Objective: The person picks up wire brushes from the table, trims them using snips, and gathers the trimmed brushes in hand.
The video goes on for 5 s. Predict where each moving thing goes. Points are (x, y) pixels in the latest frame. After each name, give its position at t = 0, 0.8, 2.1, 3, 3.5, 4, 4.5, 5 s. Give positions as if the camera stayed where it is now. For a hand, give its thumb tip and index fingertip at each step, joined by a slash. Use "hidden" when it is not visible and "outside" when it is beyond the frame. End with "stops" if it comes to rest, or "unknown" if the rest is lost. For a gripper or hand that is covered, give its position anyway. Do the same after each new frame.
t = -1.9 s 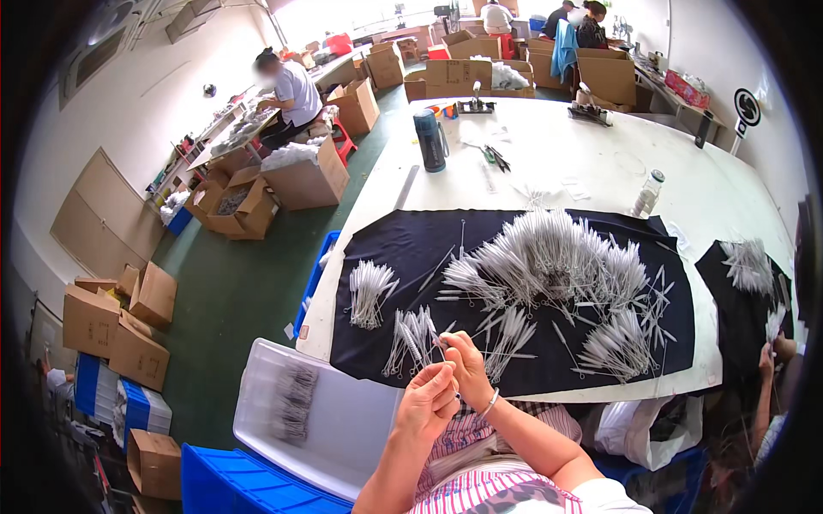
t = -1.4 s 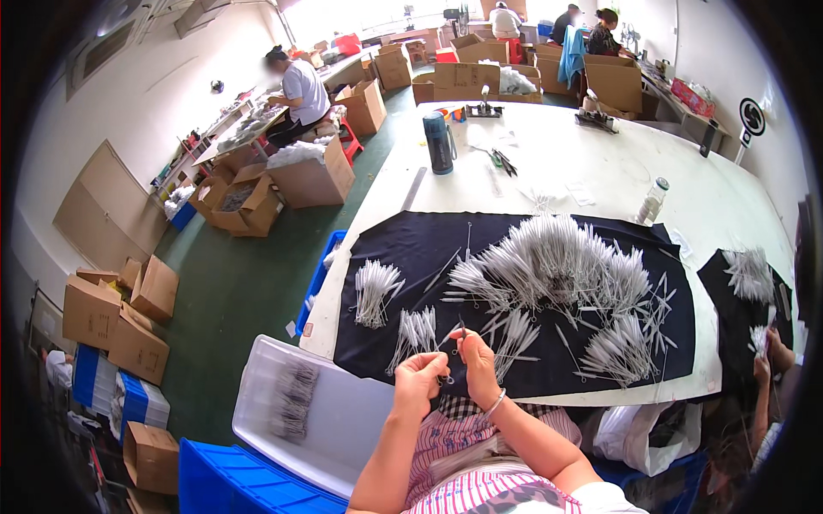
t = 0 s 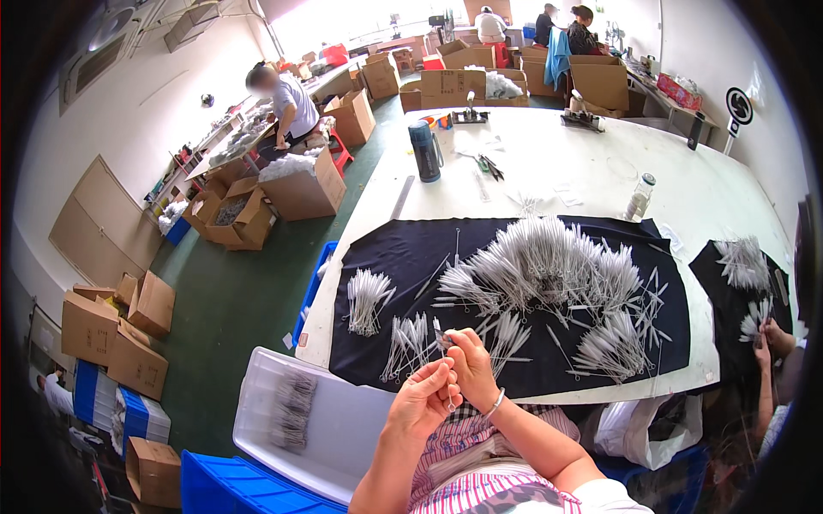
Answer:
small metal thread snips: (445, 341) (480, 338) (528, 350) (522, 343) (508, 321) (461, 329) (470, 323) (444, 327)
single white wire brush: (440, 339) (464, 345) hidden hidden hidden hidden hidden hidden
small bunch of white wire brushes: (503, 339) (503, 339) (503, 343) (505, 346) (453, 336) (430, 333) (410, 345) (396, 346)
left hand: (437, 365)/(447, 361) (435, 360)/(442, 355) (491, 360)/(481, 358) (498, 361)/(500, 367) (460, 352)/(470, 354) (436, 353)/(439, 358) (410, 360)/(414, 360) (415, 361)/(420, 364)
right hand: (453, 346)/(448, 335) (484, 340)/(467, 338) (517, 357)/(515, 362) (519, 332)/(519, 342) (490, 324)/(490, 333) (441, 344)/(441, 348) (445, 335)/(450, 341) (423, 345)/(432, 354)

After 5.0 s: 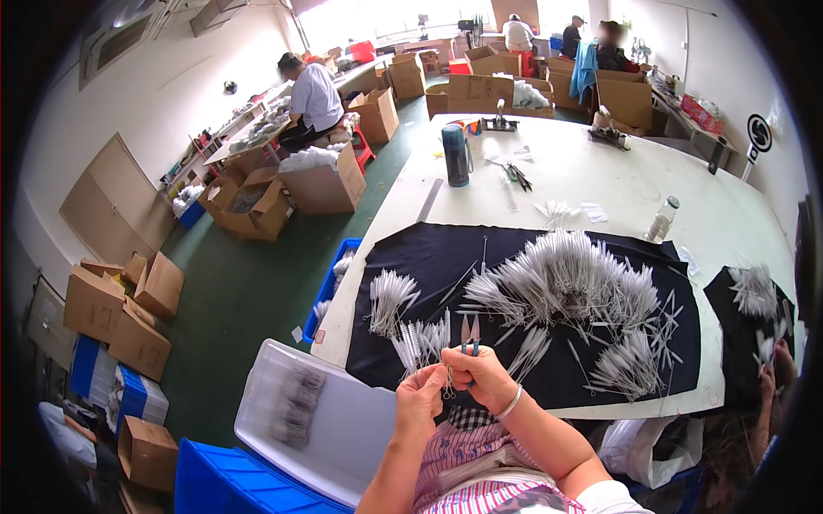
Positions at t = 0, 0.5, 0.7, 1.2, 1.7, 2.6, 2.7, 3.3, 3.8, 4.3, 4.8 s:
small metal thread snips: (471, 334) (458, 346) (455, 348) (453, 345) (453, 343) (454, 335) (449, 338) (461, 332) (449, 339) (467, 333) (452, 342)
small bunch of white wire brushes: (422, 351) (416, 361) (414, 362) (414, 364) (410, 355) (403, 355) (398, 355) (395, 356) (405, 358) (398, 354) (406, 360)
left hand: (438, 367)/(443, 370) (441, 373)/(446, 375) (440, 374)/(443, 377) (437, 374)/(442, 376) (425, 368)/(433, 368) (422, 371)/(430, 367) (423, 370)/(427, 366) (411, 369)/(421, 362) (428, 369)/(443, 370) (418, 369)/(426, 362) (439, 374)/(446, 370)
right hand: (448, 351)/(456, 361) (461, 347)/(447, 351) (453, 352)/(446, 346) (452, 349)/(452, 341) (439, 348)/(438, 356) (436, 348)/(438, 354) (432, 345)/(433, 351) (440, 347)/(441, 352) (427, 354)/(428, 357) (443, 348)/(442, 350) (456, 343)/(445, 338)

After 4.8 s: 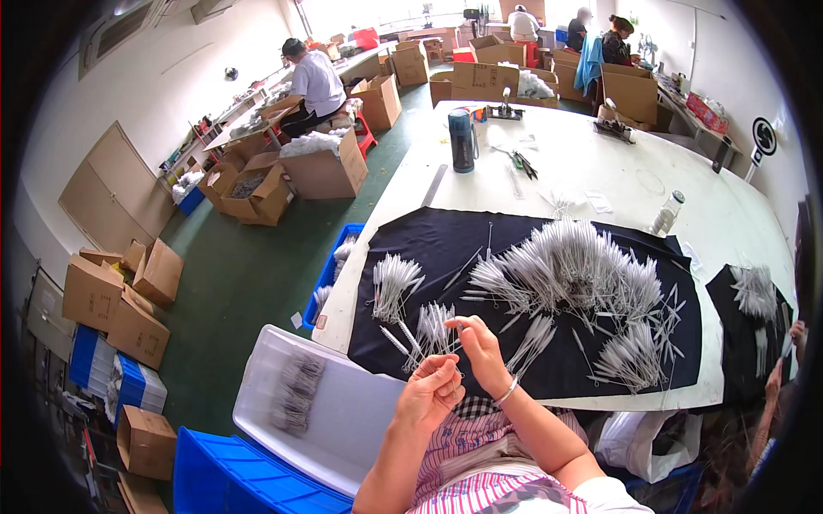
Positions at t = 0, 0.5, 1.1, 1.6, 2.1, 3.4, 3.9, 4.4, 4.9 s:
small metal thread snips: (458, 329) (452, 329) (464, 336) (461, 335) (453, 332) (448, 335) (475, 316) (477, 323) (468, 321)
right hand: (462, 329)/(451, 325) (455, 334)/(452, 324) (466, 334)/(455, 331) (464, 332)/(452, 331) (456, 336)/(456, 325) (434, 341)/(434, 337) (454, 331)/(454, 337) (456, 335)/(457, 348) (449, 335)/(451, 345)

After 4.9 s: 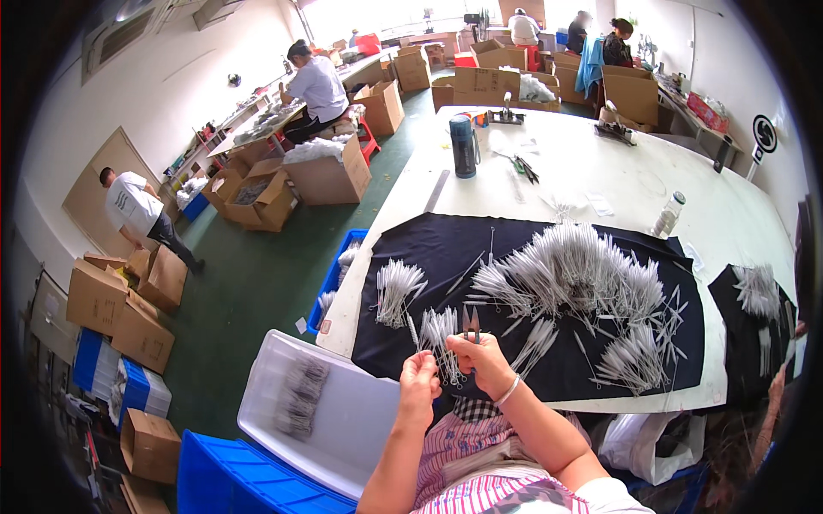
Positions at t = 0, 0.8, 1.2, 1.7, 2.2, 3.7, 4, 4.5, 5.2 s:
small metal thread snips: (471, 325) (473, 326) (463, 334) (462, 331) (452, 338) hidden (567, 353) (559, 349) (607, 328)
small bunch of white wire brushes: (417, 338) (435, 337) (437, 337) (434, 339) (438, 346) hidden hidden hidden hidden
thick bunch of white wire brushes: (536, 344) (536, 344) (536, 344) (536, 344) (536, 344) (548, 342) (549, 343) (529, 359) (544, 347)
left hand: (429, 357)/(434, 355) (434, 352)/(436, 348) (430, 354)/(435, 352) (423, 363)/(429, 359) (439, 370)/(442, 367) (518, 366)/(516, 359) (512, 360)/(511, 357) (537, 357)/(551, 359) (556, 361)/(561, 358)
right hand: (452, 339)/(454, 349) (455, 337)/(452, 345) (448, 340)/(448, 349) (455, 337)/(457, 328) (448, 351)/(460, 338) unknown

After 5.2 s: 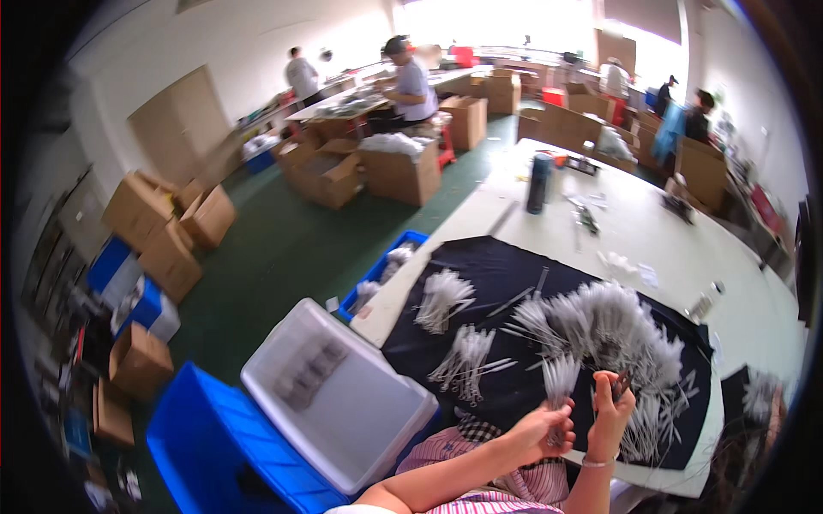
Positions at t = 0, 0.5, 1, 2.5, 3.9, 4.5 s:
small metal thread snips: (619, 387) (542, 370) (521, 343) (537, 351) stops
thick bunch of white wire brushes: (559, 388) (518, 352) (420, 352) (473, 353) (479, 360) (482, 361)
left hand: (564, 406)/(568, 405) (507, 373)/(513, 383) (436, 360)/(440, 362) (483, 374)/(485, 380) (475, 386)/(477, 390) (476, 387)/(478, 392)
right hand: (596, 376)/(592, 378) (519, 370)/(514, 369) (497, 343)/(494, 347) (517, 348)/(511, 352) (529, 361)/(544, 353) (527, 369)/(544, 360)

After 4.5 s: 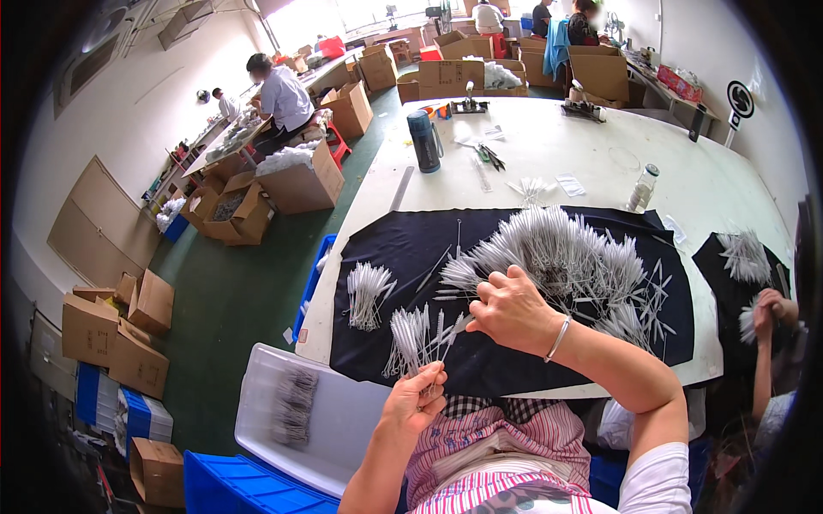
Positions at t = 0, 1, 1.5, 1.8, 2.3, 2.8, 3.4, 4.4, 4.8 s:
small metal thread snips: (478, 312) (478, 308) (477, 324) (475, 329) (490, 304) (481, 336) (480, 334) (485, 329) (466, 331)
thick bunch of white wire brushes: (414, 343) (417, 341) (427, 349) (429, 350) (425, 348) (438, 351) (438, 352) (419, 350) (411, 349)
left hand: (432, 365)/(436, 369) (445, 362)/(449, 363) (462, 368)/(463, 370) (463, 369)/(464, 372) (459, 366)/(462, 367) (467, 365)/(473, 366) (466, 367)/(473, 366) (453, 362)/(451, 366) (439, 357)/(436, 368)
right hand: (474, 330)/(488, 313) (484, 316)/(495, 305) (483, 332)/(495, 317) (480, 337)/(494, 323) (499, 312)/(508, 299) (480, 346)/(482, 334) (478, 342)/(477, 336) (461, 345)/(470, 353) (443, 345)/(460, 356)

